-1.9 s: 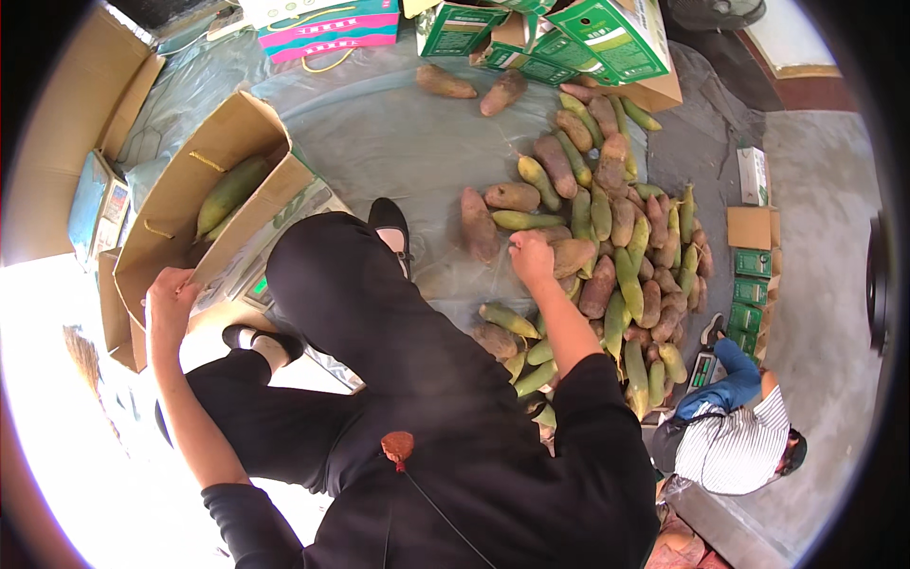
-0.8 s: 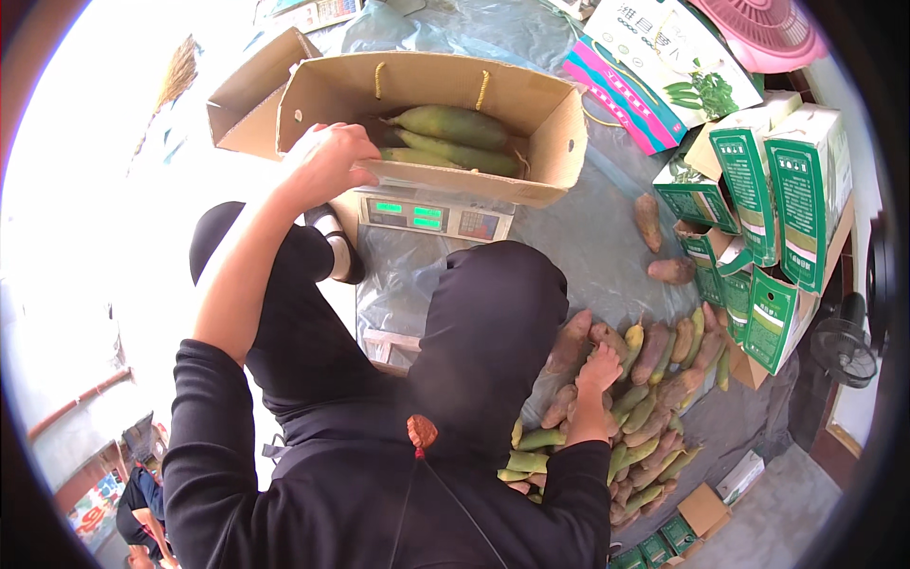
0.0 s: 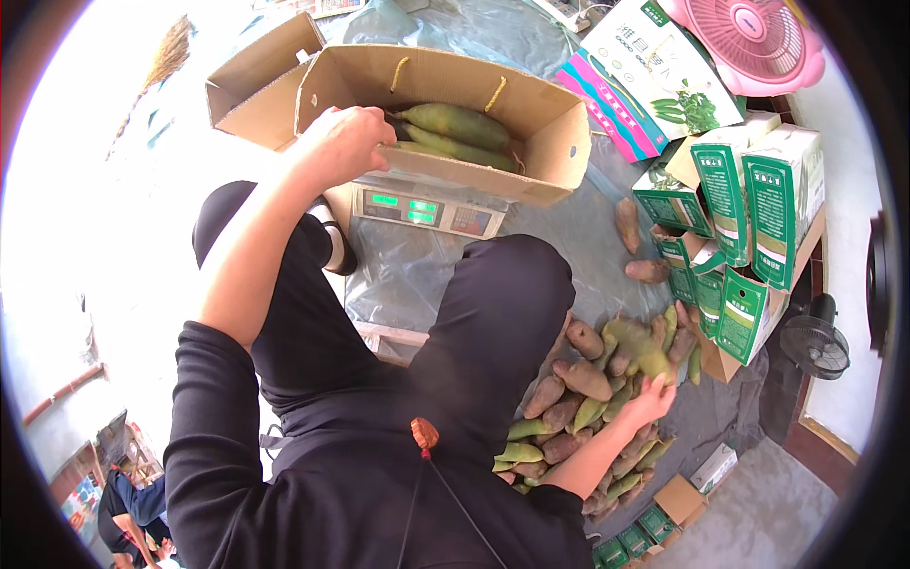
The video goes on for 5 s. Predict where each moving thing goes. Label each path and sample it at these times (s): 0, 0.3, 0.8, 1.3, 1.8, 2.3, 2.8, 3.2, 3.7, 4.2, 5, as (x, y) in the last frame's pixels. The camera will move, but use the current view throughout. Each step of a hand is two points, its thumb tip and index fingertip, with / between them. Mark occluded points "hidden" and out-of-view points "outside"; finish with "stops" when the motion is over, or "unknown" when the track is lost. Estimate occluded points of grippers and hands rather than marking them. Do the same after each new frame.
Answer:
curved pale green radish: (640, 346) (676, 250) (417, 121) stops
short green radish: hidden hidden hidden hidden hidden (510, 451) (510, 451) (510, 451) (502, 458) (579, 371) (471, 159)
left hand: (378, 165)/(385, 144) (384, 165)/(392, 145) (381, 160)/(387, 149) (387, 161)/(396, 143) (382, 155)/(397, 132) (377, 147)/(395, 126) (372, 129)/(389, 112) (399, 146)/(403, 122) (408, 153)/(410, 129) (386, 158)/(393, 137) (393, 153)/(399, 133)
right hand: (663, 376)/(670, 371) (724, 315)/(729, 294) (574, 174)/(582, 158) (532, 358)/(533, 353) (500, 377)/(500, 373) (483, 412)/(483, 410) (528, 460)/(538, 454) (524, 456)/(528, 448) (510, 470)/(524, 454) (585, 408)/(591, 396) (605, 235)/(615, 217)

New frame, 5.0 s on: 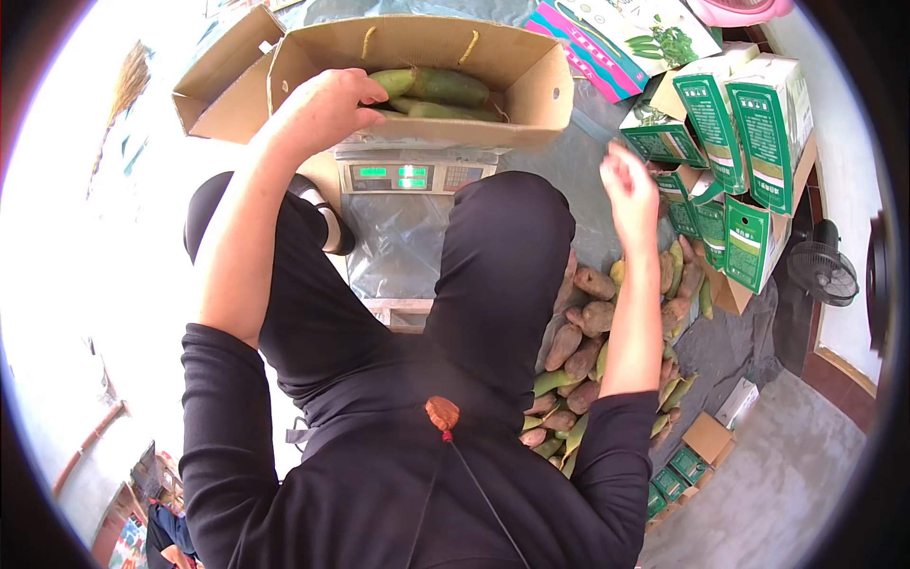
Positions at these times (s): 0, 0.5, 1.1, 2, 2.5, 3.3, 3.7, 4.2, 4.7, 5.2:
open cardboard produce box with yellow handles: (421, 85) (421, 85) (421, 85) (421, 85) (421, 85) (421, 85) (421, 85) (421, 85) (414, 86) (379, 78)
thick green radish: (583, 426) (583, 426) (583, 426) (583, 426) (583, 427) (608, 372) (582, 318) (526, 302) hidden hidden
left hand: (373, 117)/(375, 98) (375, 122)/(382, 101) (362, 116)/(376, 98) (372, 113)/(378, 95) (362, 100)/(366, 79) (351, 146)/(366, 114) (344, 116)/(361, 88) (276, 79)/(291, 60) (271, 76)/(262, 89) (247, 95)/(252, 90)
right hand: (600, 170)/(607, 152) (548, 349)/(549, 344) (539, 367)/(541, 364) (602, 419)/(600, 428) (605, 406)/(604, 414) (606, 395)/(597, 392) (579, 352)/(569, 347) (523, 325)/(520, 330) (555, 114)/(555, 136) (529, 83)/(524, 84)

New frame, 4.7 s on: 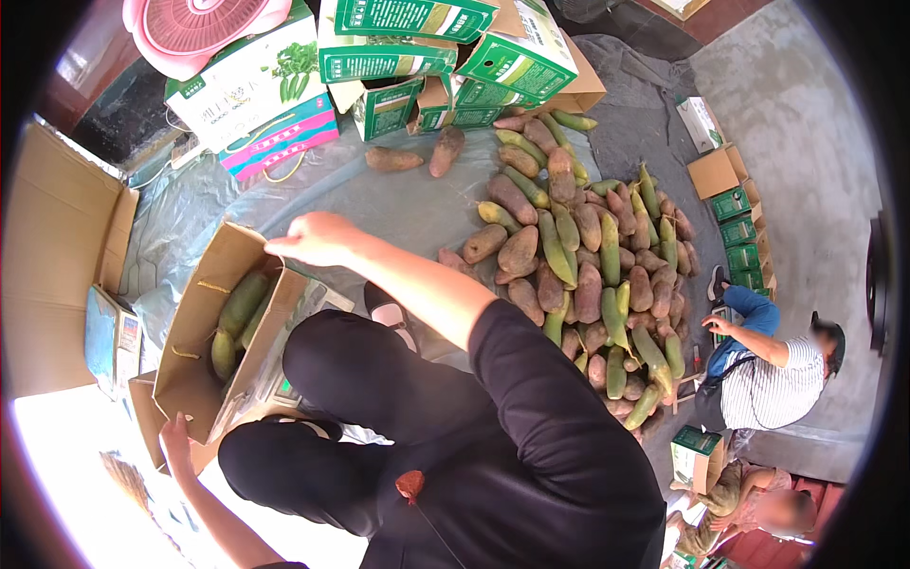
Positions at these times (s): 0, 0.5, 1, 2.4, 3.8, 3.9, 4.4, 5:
open cardboard produce box with yellow handles: (230, 330) (216, 345) (213, 457) (384, 558) hidden hidden hidden hidden
green and white cardboard box with yellow handles: (419, 14) (419, 14) (419, 14) (419, 14) (419, 14) (419, 14) (419, 14) outside
left hand: (181, 408)/(188, 418) (187, 427)/(186, 420) (237, 533)/(248, 531) (354, 486)/(337, 487) (211, 458)/(205, 450) (185, 436)/(180, 426) (259, 359)/(258, 350) (264, 364)/(261, 354)
right hand: (282, 251)/(308, 248) (253, 257)/(256, 255) (191, 379)/(196, 372) (253, 503)/(255, 498) (395, 179)/(393, 183) (417, 139)/(412, 142) (510, 29)/(510, 32) outside/(435, 4)

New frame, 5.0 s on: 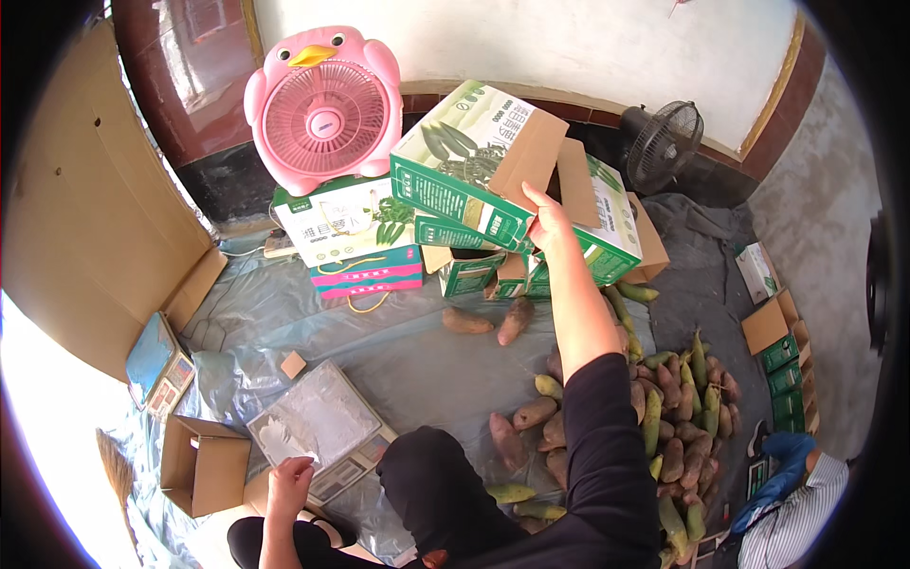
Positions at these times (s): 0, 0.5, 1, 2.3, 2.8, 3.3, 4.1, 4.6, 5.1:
green and white cardboard box with yellow handles: (476, 164) (439, 239) (305, 395) (295, 429) stops
thick green radish: (509, 494) (509, 494) (509, 494) (509, 494) (484, 492) (364, 406) hidden hidden hidden
left hand: (311, 470)/(310, 461) (300, 470)/(299, 460) (265, 471)/(249, 456) (279, 482)/(277, 468) (281, 480)/(279, 471) (279, 479)/(279, 469) (276, 476)/(279, 468) (273, 477)/(270, 463) (268, 477)/(265, 464)
right hand: (527, 183)/(523, 186) (479, 360)/(477, 354) (390, 421)/(395, 416) (507, 502)/(503, 481) (506, 496)/(503, 479) (411, 406)/(397, 371) (299, 438)/(292, 425) (484, 421)/(482, 412) (535, 505)/(526, 497)

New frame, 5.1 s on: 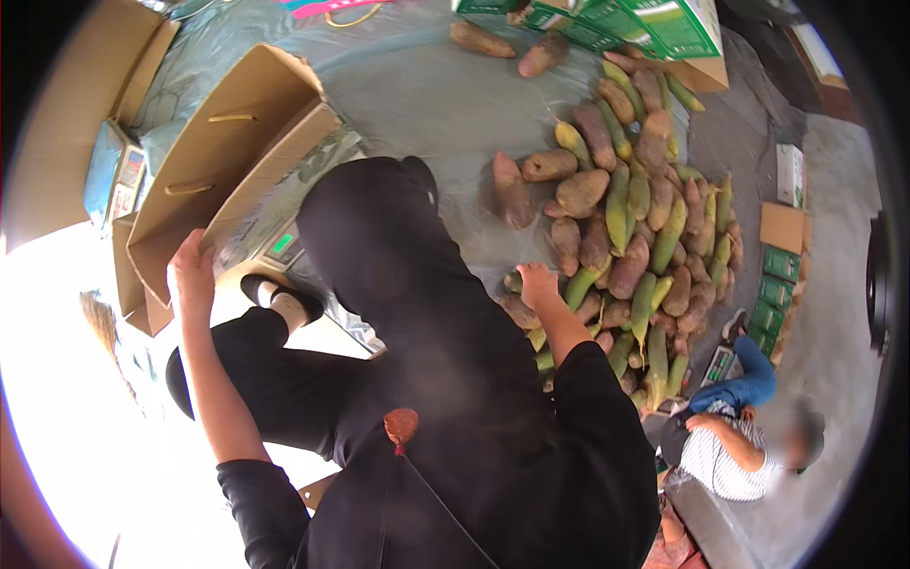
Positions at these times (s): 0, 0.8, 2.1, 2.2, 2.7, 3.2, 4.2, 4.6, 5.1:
small green radish with yellow tip: (515, 282) (521, 267) hidden hidden hidden hidden (249, 184) stops
long green radish: (617, 208) (617, 208) (617, 208) (617, 208) (617, 208) (617, 208) (624, 208) (544, 109) (234, 155)
left hand: (208, 250)/(204, 232) (225, 248)/(229, 239) (227, 251)/(233, 240) (220, 254)/(224, 240) (214, 251)/(211, 234) (208, 251)/(207, 233) (224, 251)/(226, 240) (223, 247)/(228, 238) (219, 240)/(223, 232)
right hand: (529, 284)/(520, 271) (539, 271)/(545, 248) (221, 183)/(207, 180) (206, 197)/(203, 193) (325, 115)/(321, 93) (622, 253)/(625, 255) (626, 243)/(624, 240) (609, 170)/(604, 158) (259, 124)/(266, 110)

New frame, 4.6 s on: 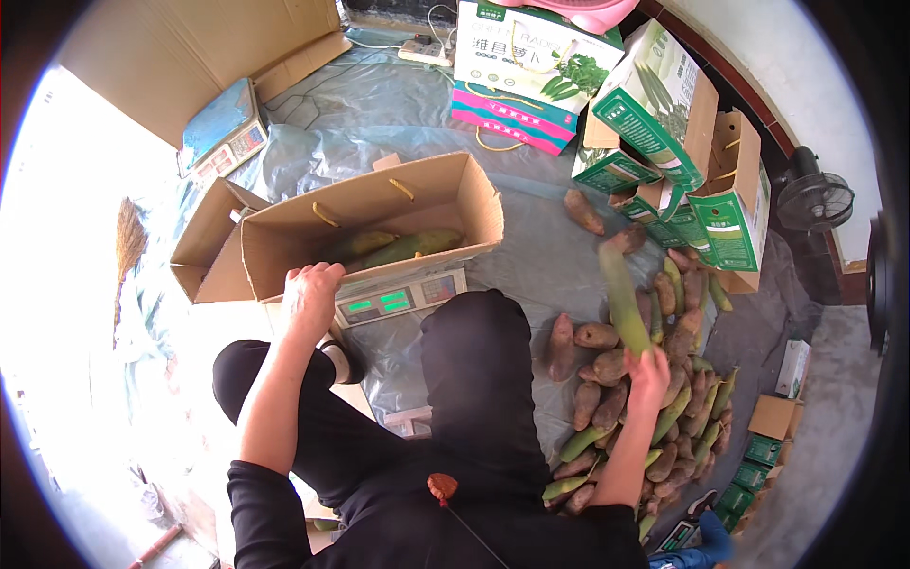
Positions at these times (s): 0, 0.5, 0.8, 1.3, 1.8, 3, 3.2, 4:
long green radish: (623, 299) (400, 224) hidden hidden hidden hidden hidden hidden
tapered green radish with yellow root: (658, 373) (658, 373) (658, 373) (658, 373) (646, 368) (598, 267) (503, 224) hidden
left hand: (332, 284)/(340, 280) (332, 277)/(339, 272) (323, 280)/(328, 267) (314, 279)/(319, 264) (308, 285)/(312, 271) (328, 278)/(338, 274) (332, 283)/(336, 274) (317, 270)/(321, 250)
right hand: (648, 353)/(646, 344) (439, 217)/(442, 206) (411, 220)/(419, 198) (627, 365)/(629, 366) (634, 378)/(633, 386) (630, 328)/(621, 305) (584, 262)/(566, 239) (564, 388)/(565, 386)

